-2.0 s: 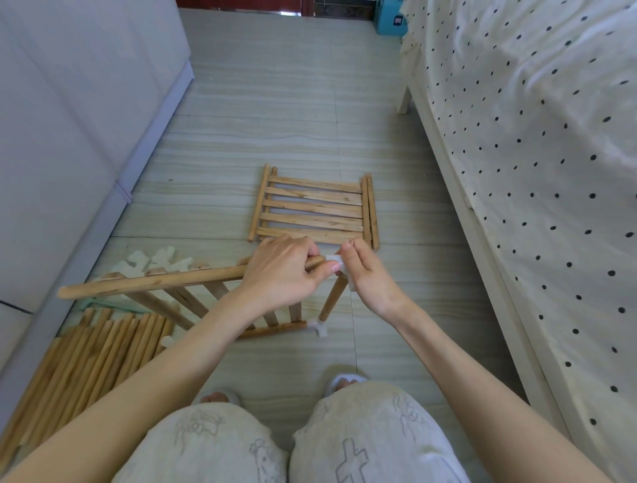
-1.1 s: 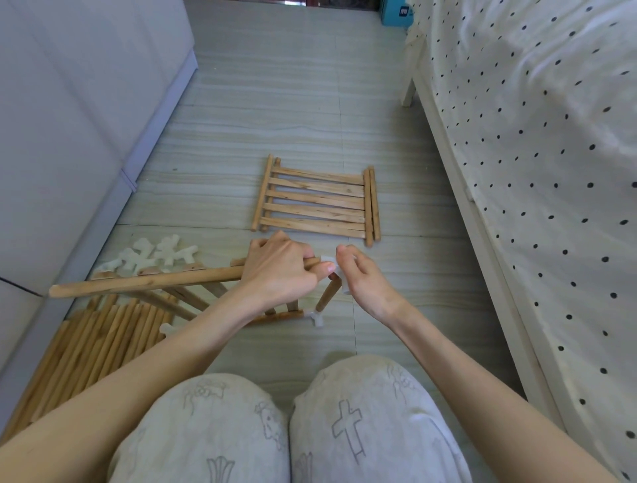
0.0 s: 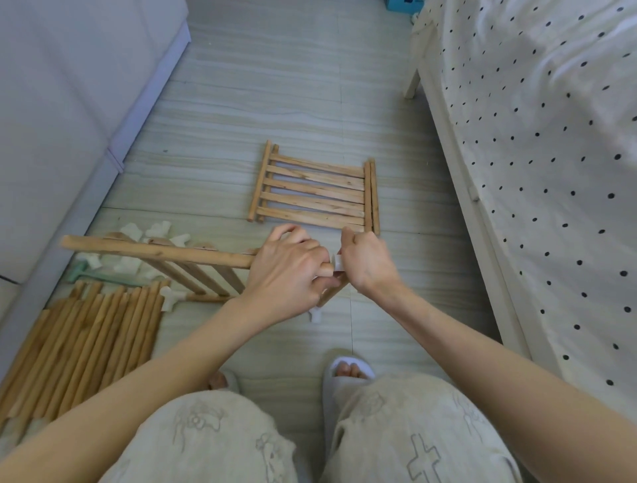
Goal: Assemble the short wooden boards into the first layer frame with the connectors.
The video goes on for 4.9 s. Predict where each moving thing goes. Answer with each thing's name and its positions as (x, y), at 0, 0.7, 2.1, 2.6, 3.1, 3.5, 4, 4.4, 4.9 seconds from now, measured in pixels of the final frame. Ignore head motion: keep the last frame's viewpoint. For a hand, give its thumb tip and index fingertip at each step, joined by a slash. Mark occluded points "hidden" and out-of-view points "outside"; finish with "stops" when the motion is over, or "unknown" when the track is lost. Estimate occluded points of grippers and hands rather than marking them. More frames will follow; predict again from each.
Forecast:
slatted wooden shelf panel: (214, 273) (193, 282) (190, 308) (188, 259) (238, 243) (223, 230) (232, 230) (223, 238) (224, 233)
white plastic corner connector: (338, 263) (344, 289) (336, 307) (332, 271) (358, 264) (352, 265) (353, 253) (350, 268) (350, 241)
left hand: (339, 276)/(319, 269) (332, 302)/(312, 298) (343, 315)/(316, 315) (305, 282)/(307, 252) (324, 247)/(307, 235) (322, 252)/(300, 244) (330, 237)/(308, 232) (323, 257)/(299, 249) (334, 226)/(312, 213)
right hand: (351, 230)/(342, 257) (355, 256)/(340, 279) (348, 274)/(339, 298) (343, 244)/(327, 256) (373, 197)/(337, 224) (357, 196)/(321, 224) (371, 190)/(335, 209) (353, 203)/(319, 231) (366, 203)/(332, 227)

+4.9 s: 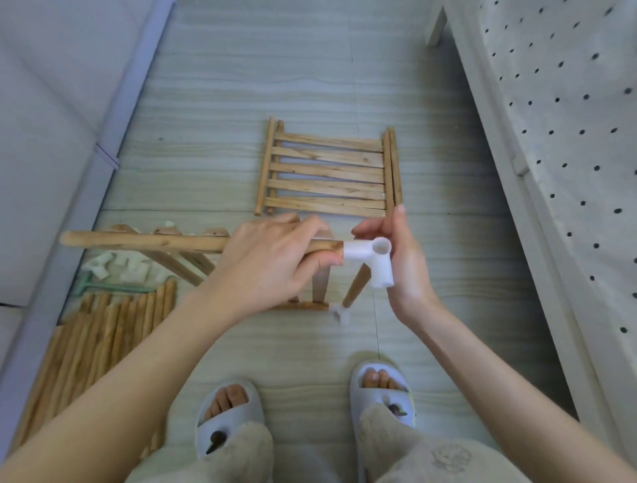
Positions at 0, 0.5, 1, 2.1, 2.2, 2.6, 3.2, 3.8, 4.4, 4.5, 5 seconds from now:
slatted wooden shelf panel: (219, 261) (313, 233) (309, 252) (314, 243) (314, 243) (310, 243) (312, 256) (302, 248) (283, 247) (278, 253) (275, 253)
white plastic corner connector: (374, 255) (198, 117) (207, 246) (185, 232) (185, 229) (166, 251) (243, 330) (255, 334) (308, 340) (326, 346) (341, 302)
left hand: (354, 251)/(325, 226) (144, 115)/(219, 147) (202, 203)/(217, 232) (193, 191)/(208, 196) (187, 191)/(202, 193) (164, 200)/(185, 210) (228, 214)/(245, 217) (163, 222)/(187, 222) (191, 267)/(198, 253) (195, 284)/(202, 273) (193, 279)/(188, 251)
right hand: (392, 206)/(351, 238) (355, 142)/(358, 126) (328, 198)/(330, 193) (445, 168)/(427, 179) (438, 190)/(412, 199) (424, 146)/(399, 161) (262, 223)/(292, 201) (328, 195)/(316, 170) (291, 195)/(276, 171) (310, 203)/(314, 155) (264, 217)/(277, 214)

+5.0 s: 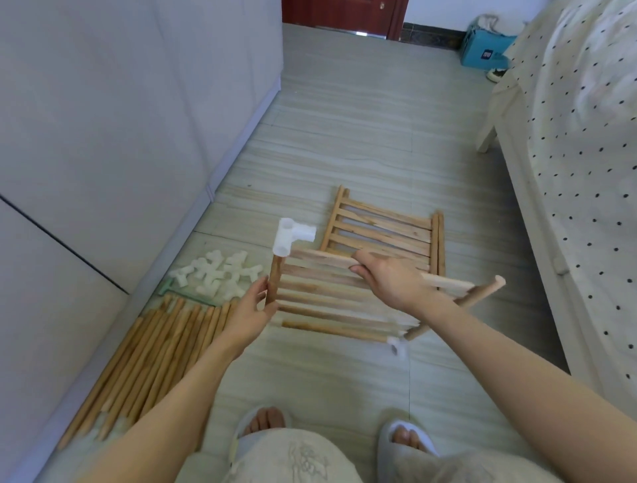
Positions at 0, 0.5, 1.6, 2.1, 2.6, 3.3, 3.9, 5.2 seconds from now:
slatted wooden shelf panel: (348, 294) (323, 289) (319, 283) (330, 289) (340, 288) (346, 295) (338, 293) (341, 289)
white plastic corner connector: (398, 347) (379, 318) (369, 323) (386, 337) (394, 341) (400, 346) (399, 341) hidden
short wooden stick: (216, 378) (216, 378) (231, 357) (242, 206) (289, 228) (405, 238) (374, 252) (363, 250)
left hand: (277, 301)/(277, 278) (253, 297)/(256, 260) (239, 344)/(230, 345) (246, 238)/(233, 221) (251, 262)/(262, 233) (273, 254)/(267, 231) (256, 233)/(268, 240) (248, 218)/(266, 238)
right hand: (351, 264)/(358, 263) (312, 261)/(319, 256) (321, 268)/(330, 269) (318, 266)/(322, 254) (296, 254)/(292, 219) (401, 241)/(423, 236) (372, 258)/(389, 249) (321, 293)/(314, 264)

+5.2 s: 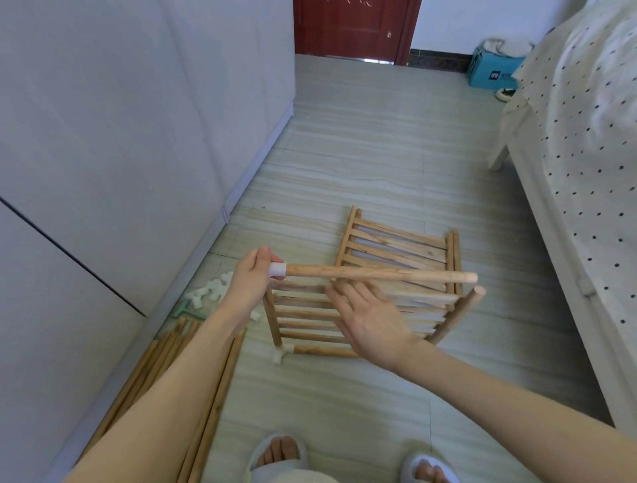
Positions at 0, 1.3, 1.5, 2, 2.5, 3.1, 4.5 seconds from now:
slatted wooden shelf panel: (356, 314) (361, 301) (368, 309) (377, 317) (382, 330) (397, 337) (391, 361)
white plastic corner connector: hidden (407, 355) (416, 366) (433, 390) (444, 397) (461, 408) (479, 435)
short wooden stick: (378, 274) (392, 255) (392, 267) (400, 271) (402, 276) (391, 287) (369, 302)
white plastic corner connector: hidden (284, 313) (327, 282) (367, 273) (384, 295) (563, 333) (504, 316)
left hand: (264, 243)/(280, 262) (276, 314)/(276, 301) (313, 279)/(313, 265) (354, 265)/(359, 257) (370, 281)/(367, 270) (429, 296)/(431, 282) (416, 301)/(421, 286)
right hand: (336, 318)/(328, 288) (345, 265)/(341, 257) (367, 288)/(346, 260) (392, 286)/(377, 285) (394, 271)/(378, 289) (586, 323)/(546, 322) (517, 314)/(503, 287)

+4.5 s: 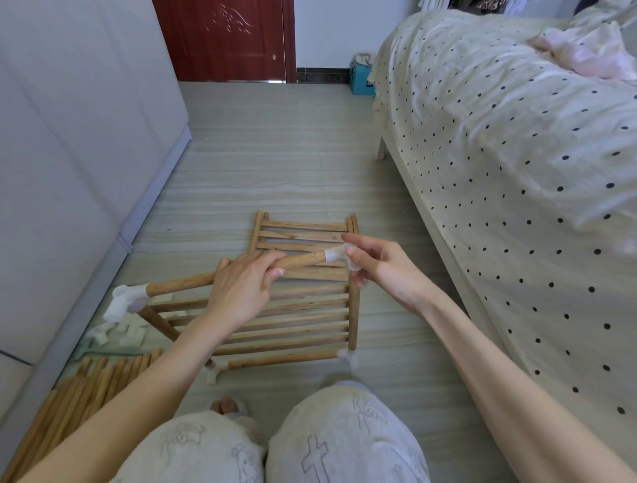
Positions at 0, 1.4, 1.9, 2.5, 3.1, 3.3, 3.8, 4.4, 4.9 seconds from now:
slatted wooden shelf panel: (269, 319) (257, 326) (253, 327) (249, 322) (247, 326) (250, 327) (249, 328) (233, 336) (237, 339)
white plastic corner connector: (347, 357) (332, 366) (323, 361) (316, 349) (313, 353) (314, 355) (314, 358) (292, 364) (296, 368)
short wooden stick: (239, 273) (235, 281) (235, 286) (236, 289) (235, 292) (235, 296) (234, 294) (234, 303) (235, 302)
white plastic corner connector: (343, 254) (340, 279) (335, 285) (337, 288) (338, 290) (339, 292) (334, 289) (339, 298) (344, 308)
left hand: (278, 262)/(285, 250) (276, 275)/(284, 264) (282, 283)/(291, 271) (293, 301)/(294, 277) (287, 310)/(278, 309) (287, 309)/(280, 311) (292, 306)/(288, 292) (184, 326)/(183, 325) (189, 302)/(187, 299)
right hand: (347, 249)/(342, 234) (355, 250)/(339, 268) (343, 252)/(325, 276) (346, 264)/(337, 280) (346, 279)/(338, 287) (343, 279)/(336, 286) (330, 262)/(326, 279) (251, 299)/(281, 313) (258, 313)/(297, 319)

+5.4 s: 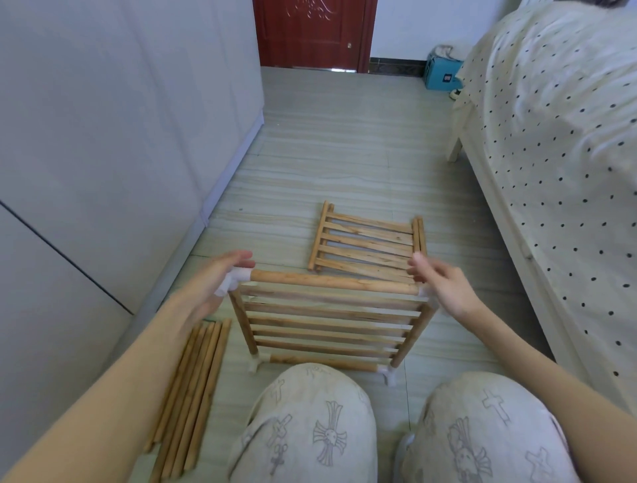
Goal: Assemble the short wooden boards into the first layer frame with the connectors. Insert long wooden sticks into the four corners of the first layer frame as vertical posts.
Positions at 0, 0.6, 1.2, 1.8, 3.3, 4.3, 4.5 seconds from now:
slatted wooden shelf panel: (328, 324) (334, 319) (334, 322) (340, 328) (359, 312) stops
white plastic corner connector: (386, 372) (385, 343) (395, 358) (405, 383) hidden (403, 375) (403, 375)
short wooden stick: (333, 282) (341, 285) (337, 282) (348, 259) (361, 259) (354, 261) (354, 261)
white plastic corner connector: (427, 292) (445, 295) (445, 289) (424, 267) (404, 263) hidden hidden
left hand: (246, 250)/(260, 257) (252, 263)/(265, 273) (246, 253)/(255, 268) (266, 249)/(278, 256) (301, 316)/(302, 302) (157, 351)/(135, 342) (162, 350)/(137, 343)
right hand: (411, 256)/(403, 266) (430, 259)/(414, 290) (438, 291)/(410, 302) (418, 294)/(414, 305) (356, 340)/(355, 318) (331, 370)/(329, 346) (331, 370)/(329, 345)

